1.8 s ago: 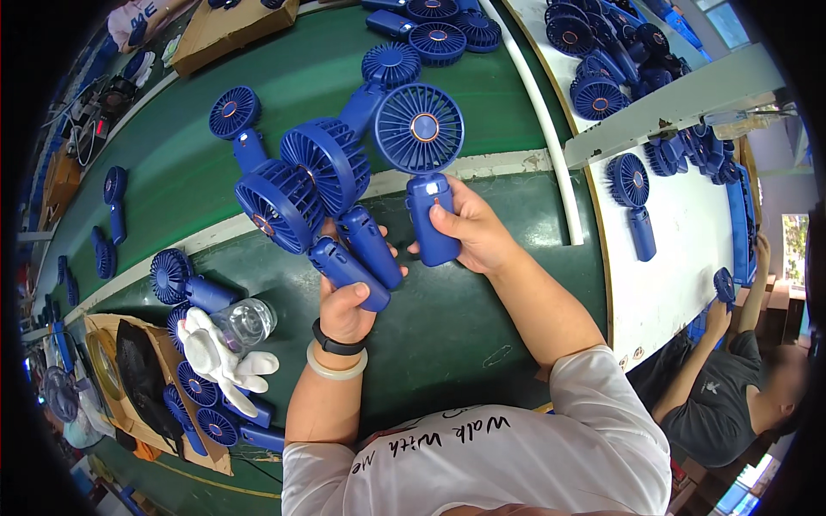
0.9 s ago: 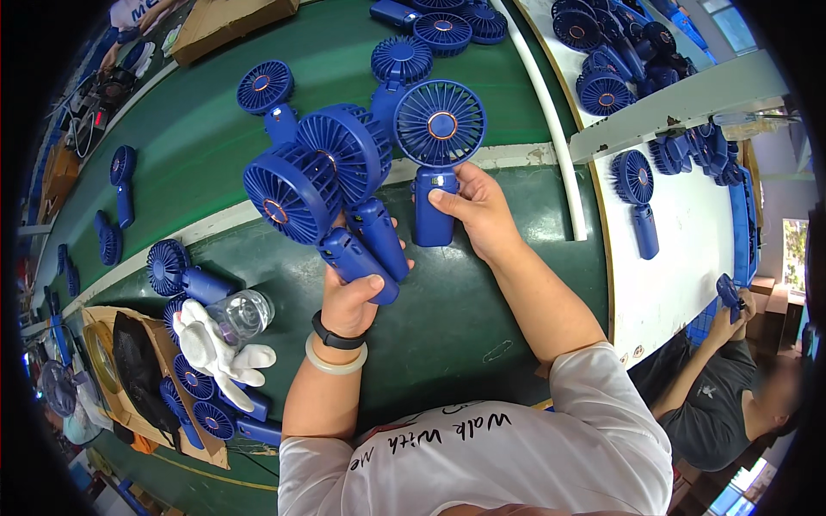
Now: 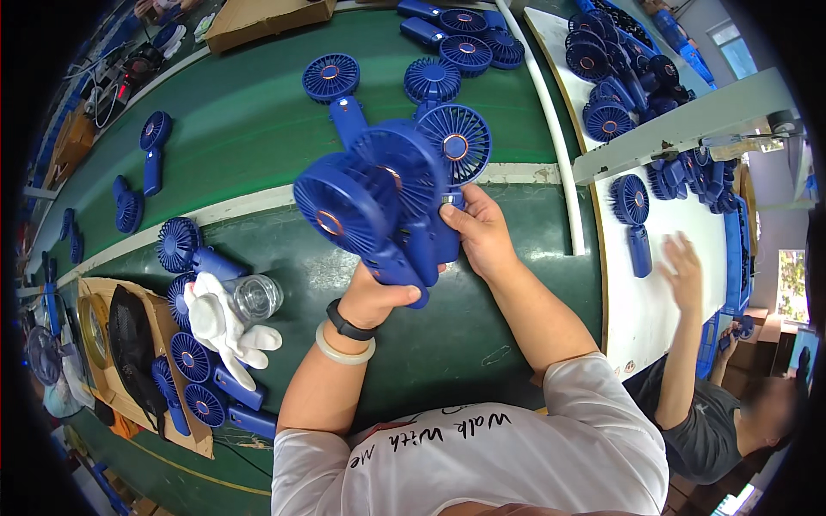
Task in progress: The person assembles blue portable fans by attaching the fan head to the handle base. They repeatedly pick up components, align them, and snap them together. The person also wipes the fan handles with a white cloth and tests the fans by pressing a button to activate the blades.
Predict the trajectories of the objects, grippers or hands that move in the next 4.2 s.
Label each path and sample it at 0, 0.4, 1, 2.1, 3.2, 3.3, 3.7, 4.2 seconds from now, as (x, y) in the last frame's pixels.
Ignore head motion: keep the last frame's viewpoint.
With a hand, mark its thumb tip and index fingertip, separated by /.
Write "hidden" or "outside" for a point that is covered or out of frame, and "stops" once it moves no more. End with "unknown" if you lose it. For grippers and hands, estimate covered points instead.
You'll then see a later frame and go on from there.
pair of blue handheld fans: (378, 213) (359, 207) (365, 209) (454, 228) (658, 257) (667, 245) (671, 255) (671, 255)
blue handheld fan: (452, 170) (457, 168) (456, 167) (543, 277) (683, 253) (695, 251) (701, 263) (701, 263)
blue handheld fan: (338, 95) (338, 95) (338, 95) (338, 95) (371, 80) (362, 88) (374, 201) (380, 201)
left hand: (425, 292)/(417, 216) (408, 285)/(395, 204) (412, 287)/(404, 208) (482, 356)/(473, 273) (354, 127)/(335, 111) (352, 125)/(328, 113) (332, 245)/(389, 230) (359, 258)/(410, 225)
right hand: (443, 203)/(436, 183) (447, 202)/(443, 182) (445, 205)/(440, 183) (561, 241)/(471, 219) (652, 273)/(678, 261) (662, 267)/(691, 256) (404, 381)/(377, 351) (356, 235)/(335, 227)

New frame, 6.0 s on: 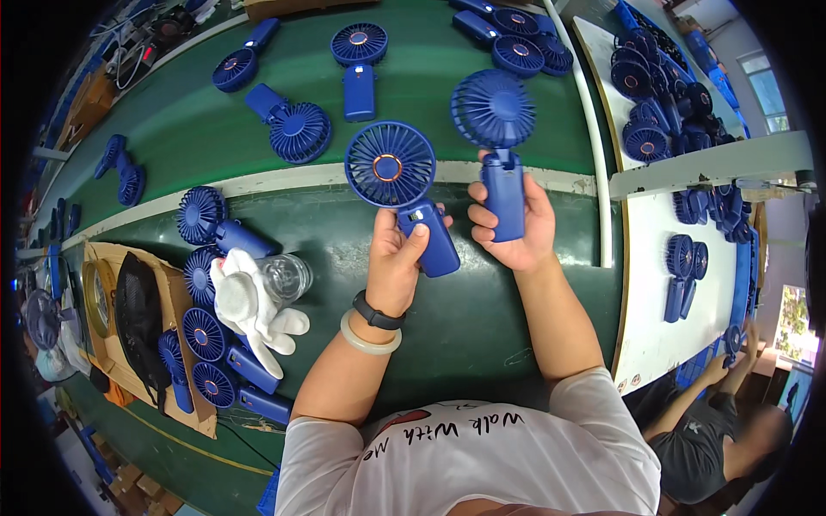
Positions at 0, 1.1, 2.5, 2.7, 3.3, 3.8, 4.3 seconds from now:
blue handheld fan: (403, 193) (382, 194) (372, 196) (373, 202) (371, 197) (380, 200) (385, 196)
blue handheld fan: (497, 148) (473, 177) (406, 173) (413, 176) (404, 166) (407, 175) (412, 172)
blue handheld fan: (359, 66) (359, 66) (359, 66) (465, 61) (505, 165) (519, 162) (501, 175)
left hand: (424, 222)/(417, 193) (436, 254)/(421, 224) (437, 256)/(411, 197) (441, 264)/(419, 207) (433, 259)/(404, 190) (434, 266)/(405, 196) (436, 268)/(410, 199)
right hand: (531, 173)/(483, 156) (470, 213)/(461, 191) (472, 138)/(475, 111) (450, 107)/(481, 74) (539, 215)/(491, 195) (528, 198)/(491, 180) (494, 213)/(485, 187)

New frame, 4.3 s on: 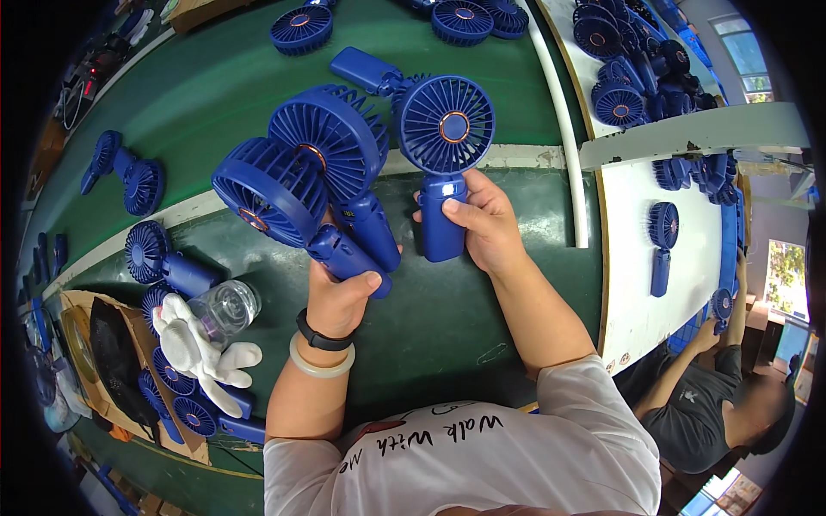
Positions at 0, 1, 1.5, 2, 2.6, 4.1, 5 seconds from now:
blue handheld fan: (299, 213) (382, 269) (396, 171) (390, 178) (389, 184) (664, 260) (664, 260)
blue handheld fan: (343, 170) (393, 200) (447, 169) (442, 174) (435, 176) (683, 271) (683, 271)
blue handheld fan: (444, 161) (378, 128) (496, 189) (492, 184) (485, 185) (690, 289) (690, 289)
blue handheld fan: (138, 181) (138, 181) (138, 181) (138, 181) (138, 181) (192, 133) (324, 167)
blue handheld fan: (305, 25) (305, 25) (305, 25) (305, 25) (305, 25) (305, 25) (421, 16)
left hand: (382, 277)/(348, 198) (426, 307)/(424, 241) (425, 279)/(378, 195) (425, 292)/(385, 203) (427, 283)/(384, 201) (395, 252)/(365, 209) (395, 265)/(377, 207)
right hand: (445, 204)/(433, 173) (397, 288)/(411, 188) (531, 222)/(423, 188) (531, 217)/(417, 195) (523, 196)/(411, 194) (271, 154)/(290, 83) (413, 39)/(436, 2)

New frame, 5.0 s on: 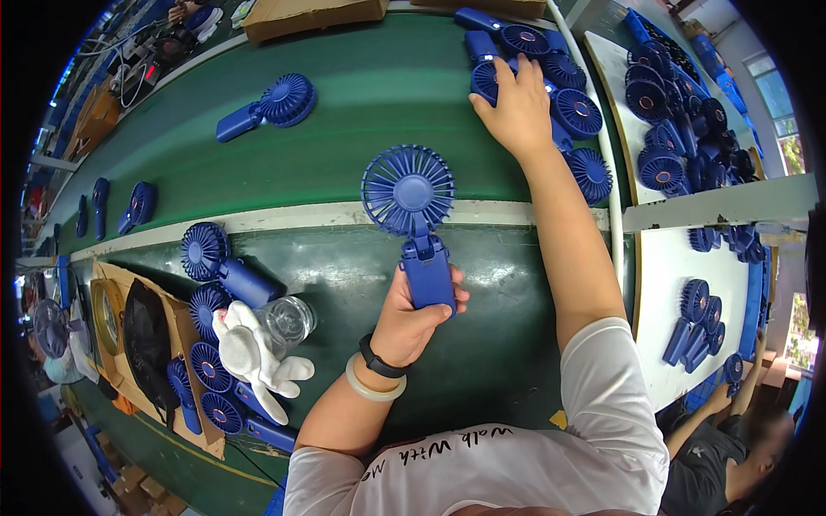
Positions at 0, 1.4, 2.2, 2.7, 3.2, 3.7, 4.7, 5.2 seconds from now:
blue handheld fan: (416, 222) (390, 301) (414, 284) (433, 276) (439, 258) (437, 268) (414, 264) (437, 302)
blue handheld fan: (489, 72) (500, 200) (510, 199) (511, 199) (469, 223) (487, 214) (436, 243) (440, 247)
blue handheld fan: (582, 165) (582, 165) (582, 165) (582, 165) (582, 165) (582, 165) (563, 124) (586, 293)
left hand: (449, 307)/(438, 253) (443, 278)/(431, 236) (441, 284)/(428, 239) (443, 287)/(426, 243) (435, 293)/(420, 260) (438, 310)/(423, 264) (413, 340)/(434, 249) (428, 345)/(438, 251)
right hand: (479, 94)/(502, 59) (546, 229)/(490, 219) (557, 226)/(493, 209) (542, 228)/(485, 221) (480, 261)/(473, 222) (485, 249)/(476, 219) (538, 162)/(533, 114) (582, 347)/(607, 320)

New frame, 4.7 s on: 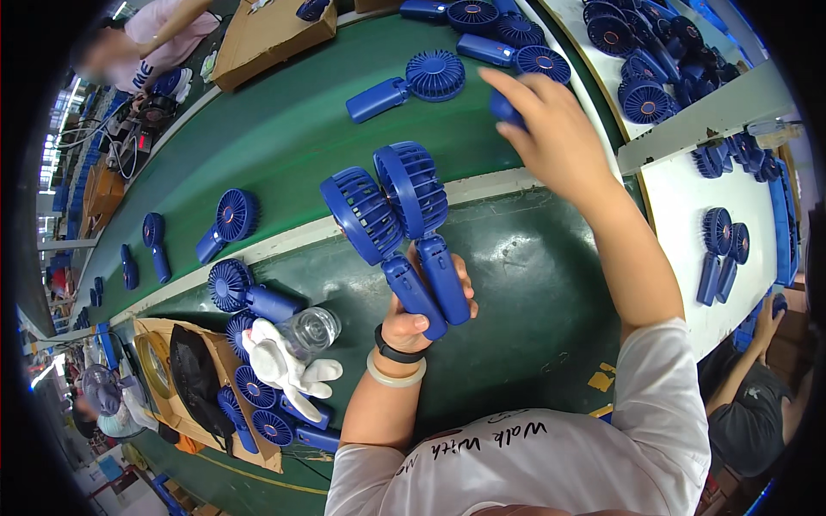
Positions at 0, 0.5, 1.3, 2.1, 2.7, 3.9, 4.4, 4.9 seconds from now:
blue handheld fan: (381, 248) (383, 248) (384, 251) (381, 250) (390, 263) (543, 300) (689, 230) (700, 221)
blue handheld fan: (423, 226) (426, 225) (425, 224) (419, 220) (426, 221) (591, 302) hidden hidden
blue handheld fan: (527, 80) (603, 246) (504, 151) (488, 172) (486, 180) (624, 283) hidden hidden
left hand: (423, 322)/(431, 233) (438, 324)/(435, 233) (446, 326)/(434, 235) (447, 320)/(431, 239) (466, 313)/(443, 232) (479, 396)/(469, 367) (409, 427)/(398, 408) (341, 421)/(296, 429)
right hand: (513, 125)/(490, 79) (609, 304)/(627, 271) (541, 186)/(485, 166) (491, 214)/(484, 179) (484, 218)/(479, 188) (654, 327)/(573, 307) (676, 262)/(705, 232) (495, 267)/(495, 225)

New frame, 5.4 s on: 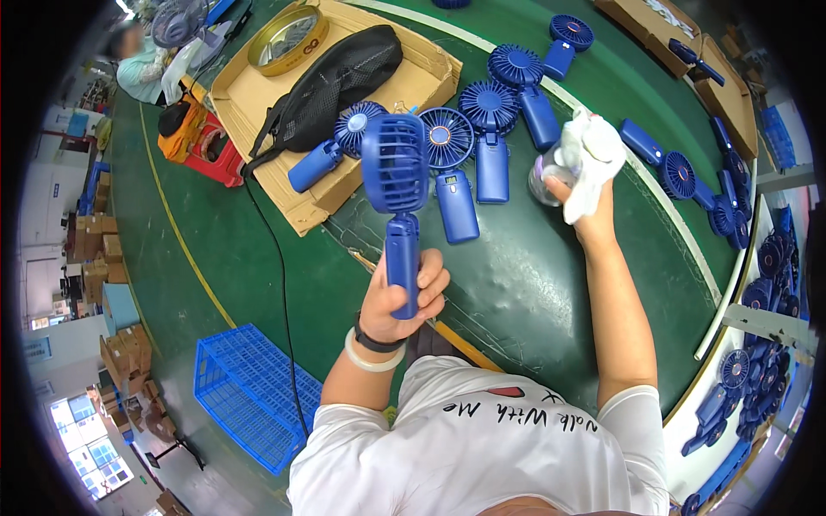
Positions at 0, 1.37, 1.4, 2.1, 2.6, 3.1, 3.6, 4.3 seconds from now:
blue handheld fan: (399, 206) (566, 192) (603, 224) (579, 176) (602, 176) (612, 258) (578, 314) (578, 314)
blue handheld fan: (661, 163) (661, 163) (661, 163) (661, 163) (661, 163) (661, 163) (661, 163) (669, 185)
clear plastic bottle with white cloth glove: (578, 161) (649, 263) (670, 280) (670, 272) (664, 297) (670, 308) (657, 339) (719, 357)
left hand: (396, 298)/(415, 229) (562, 273)/(556, 210) (568, 278)/(564, 215) (565, 238)/(563, 189) (567, 208)/(594, 208) (583, 262)/(596, 275) (612, 159)/(622, 125) (640, 165)/(658, 149)
right hand: (545, 179)/(591, 127) (593, 254)/(596, 236) (592, 249)/(595, 234) (625, 254)/(639, 230) (624, 302)/(654, 268) (642, 321)/(664, 277) (628, 359)/(644, 309) (725, 365)/(737, 343)

